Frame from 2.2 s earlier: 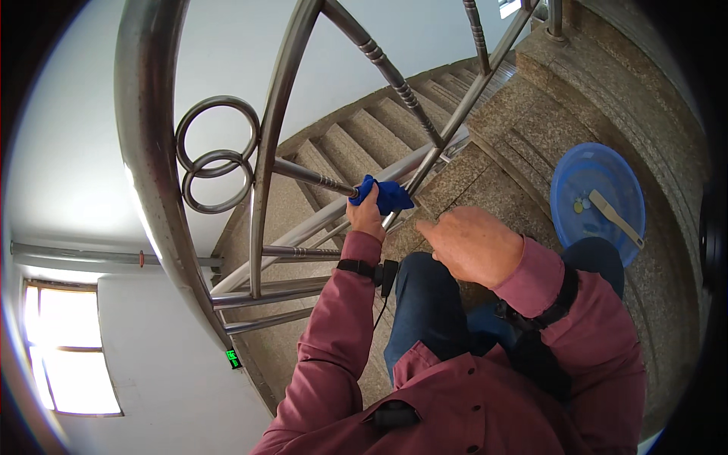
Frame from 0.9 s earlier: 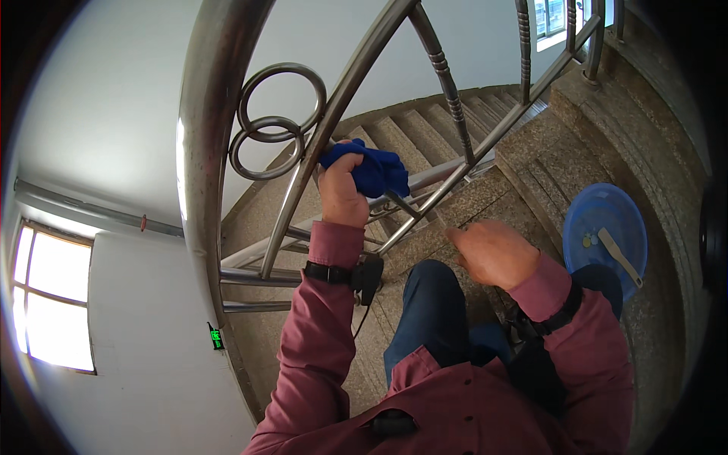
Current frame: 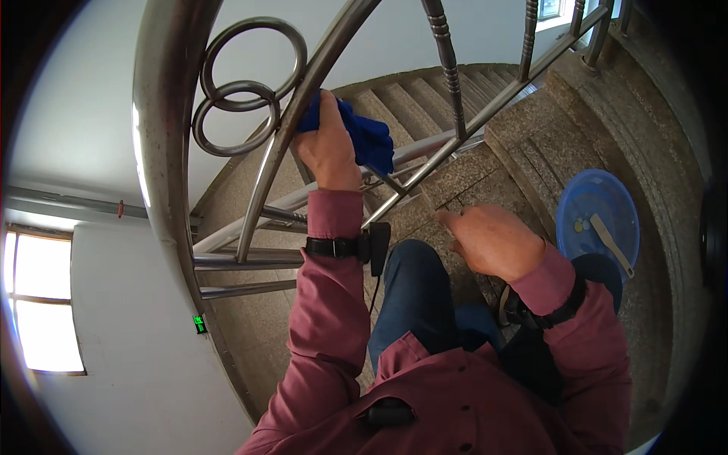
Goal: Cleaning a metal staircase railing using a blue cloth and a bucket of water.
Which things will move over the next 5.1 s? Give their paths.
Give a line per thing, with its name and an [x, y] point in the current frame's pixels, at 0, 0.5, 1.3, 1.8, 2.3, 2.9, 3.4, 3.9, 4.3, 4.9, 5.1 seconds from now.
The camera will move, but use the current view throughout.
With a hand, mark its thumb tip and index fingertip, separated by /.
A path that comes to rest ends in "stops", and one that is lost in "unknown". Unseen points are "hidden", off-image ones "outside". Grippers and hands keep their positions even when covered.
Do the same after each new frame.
blue cloth: [363, 135] [379, 157] [401, 187] [399, 209] [424, 152] [425, 168] [444, 151] [449, 166] [456, 144] [449, 149] [444, 155]
left hand: [319, 94]/[330, 99] [364, 135]/[359, 128] [395, 198]/[394, 179] [395, 191]/[403, 184] [425, 165]/[406, 137] [434, 180]/[412, 159] [454, 160]/[433, 147] [471, 151]/[458, 143] [470, 149]/[445, 141] [460, 152]/[445, 144] [453, 162]/[438, 148]
right hand: [460, 242]/[452, 222] [461, 241]/[460, 225] [463, 249]/[459, 222] [463, 249]/[460, 220] [474, 248]/[471, 220] [492, 259]/[484, 225] stops

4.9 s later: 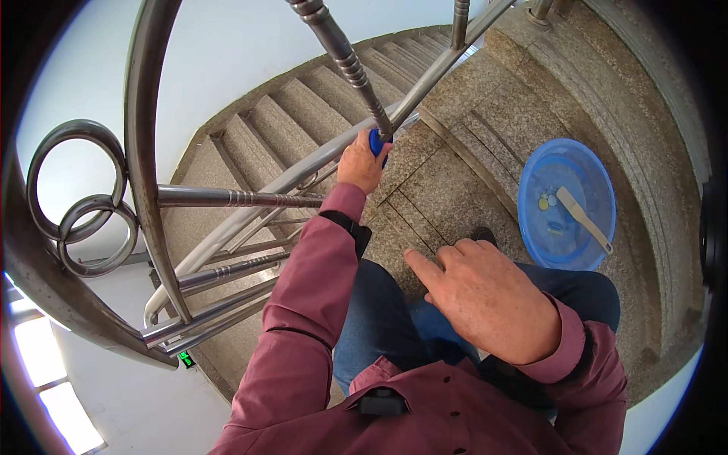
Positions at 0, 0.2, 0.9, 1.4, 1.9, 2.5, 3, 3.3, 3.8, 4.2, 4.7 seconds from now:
blue cloth: [377, 142] [372, 150] [354, 170] [331, 175] [331, 183] [298, 186] [265, 186] [335, 218] [361, 144] [259, 218] [280, 195]
left hand: [391, 144]/[372, 136] [384, 155]/[364, 143] [356, 182]/[340, 166] [335, 193]/[332, 188] [324, 190]/[316, 190] [283, 189]/[277, 196] [236, 191]/[238, 184] [320, 193]/[305, 167] [357, 108]/[334, 82] [173, 168]/[218, 132] [218, 210]/[239, 146]
right hand: [439, 297]/[423, 256] [439, 297]/[423, 257] [439, 295]/[427, 259] [429, 275]/[429, 258] [412, 262]/[410, 250] [391, 246]/[383, 224] [372, 246]/[362, 217] [335, 210]/[334, 154] [356, 137]/[387, 96] [304, 178]/[317, 170] [321, 159]/[316, 122]

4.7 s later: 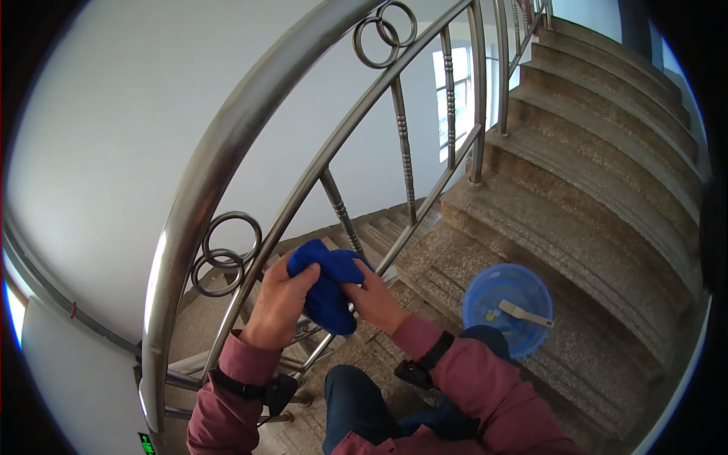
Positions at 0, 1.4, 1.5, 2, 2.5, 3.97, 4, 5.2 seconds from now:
blue cloth: [326, 284] [302, 266] [295, 267] [332, 305] [336, 235] [306, 220] [308, 220] [327, 205]
left hand: [319, 269]/[324, 256] [174, 223]/[177, 226] [173, 221]/[176, 225] [179, 224]/[178, 217] [180, 226]/[177, 225] stops
right hand: [343, 278]/[341, 263] [304, 235]/[287, 243] [290, 245]/[278, 253] [327, 280]/[325, 292] [347, 184]/[328, 191] [314, 216]/[295, 198] [315, 214]/[296, 197] [321, 198]/[317, 167]

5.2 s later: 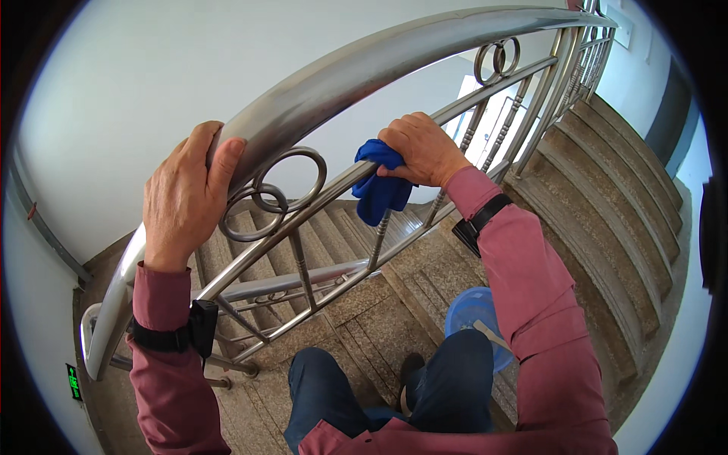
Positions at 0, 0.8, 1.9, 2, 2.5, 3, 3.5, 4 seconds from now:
blue cloth: [380, 182] [397, 166] [402, 180] [408, 172] [433, 146] [441, 138] [440, 140] [437, 128]
left hand: [236, 138]/[216, 137] [232, 140]/[213, 135] [223, 139]/[209, 134] stops
right hand: [377, 173]/[384, 141] [399, 144]/[406, 124] [392, 126]/[397, 127] [401, 121]/[407, 122] [434, 100]/[437, 105] [441, 93]/[446, 100] [443, 94]/[447, 100] [452, 97]/[468, 87]

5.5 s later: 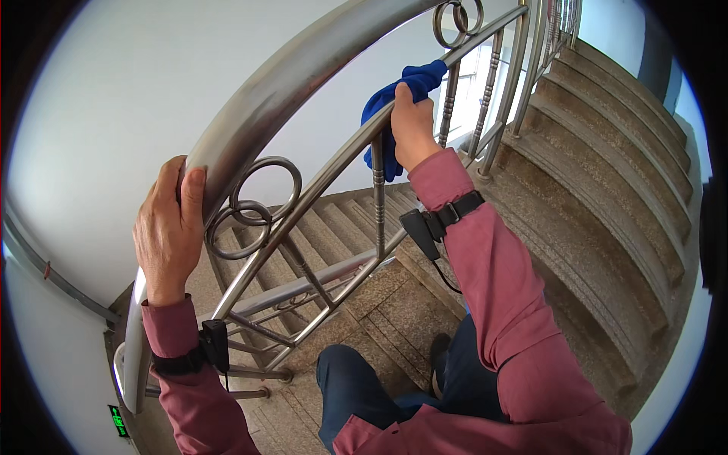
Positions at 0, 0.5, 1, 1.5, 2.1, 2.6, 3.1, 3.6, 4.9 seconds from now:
blue cloth: [390, 114] [421, 161] [377, 177] [378, 171] [369, 173] [372, 171] [365, 174] [370, 186] [370, 191]
left hand: [196, 166]/[184, 163] [186, 167]/[181, 167] [177, 166]/[174, 159] [176, 167]/[172, 159] [174, 166]/[170, 158] [176, 168]/[172, 159] [176, 167]/[171, 161] [177, 163]/[170, 158] [183, 164]/[171, 159]
right hand: [403, 83]/[403, 96] [459, 142]/[439, 132] [387, 166]/[387, 139] [375, 148]/[392, 131] [377, 141]/[372, 141] [372, 145]/[371, 141] [364, 147]/[375, 141] [359, 158]/[371, 155] [358, 161]/[368, 167]

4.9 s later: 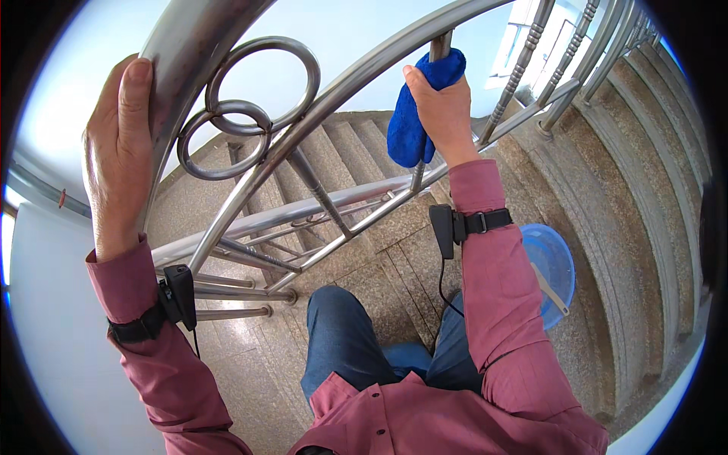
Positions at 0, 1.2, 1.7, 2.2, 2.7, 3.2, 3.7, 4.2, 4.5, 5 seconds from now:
blue cloth: [415, 109] [410, 130] [409, 133] [410, 112] [418, 124] [411, 110] [410, 106] [410, 109] [414, 127] [408, 125]
left hand: [141, 65]/[146, 63] [143, 65]/[142, 78] [148, 68]/[151, 65] [135, 71]/[143, 65] [133, 73]/[136, 69] [131, 71]/[143, 65] stops
right hand: [406, 69]/[417, 79] [405, 88]/[416, 104] [407, 90]/[415, 106] [404, 66]/[432, 74] [399, 66]/[411, 82] [401, 65]/[416, 80] [401, 69]/[417, 82] [399, 77]/[414, 87] [396, 80]/[410, 89] [404, 81]/[416, 95]

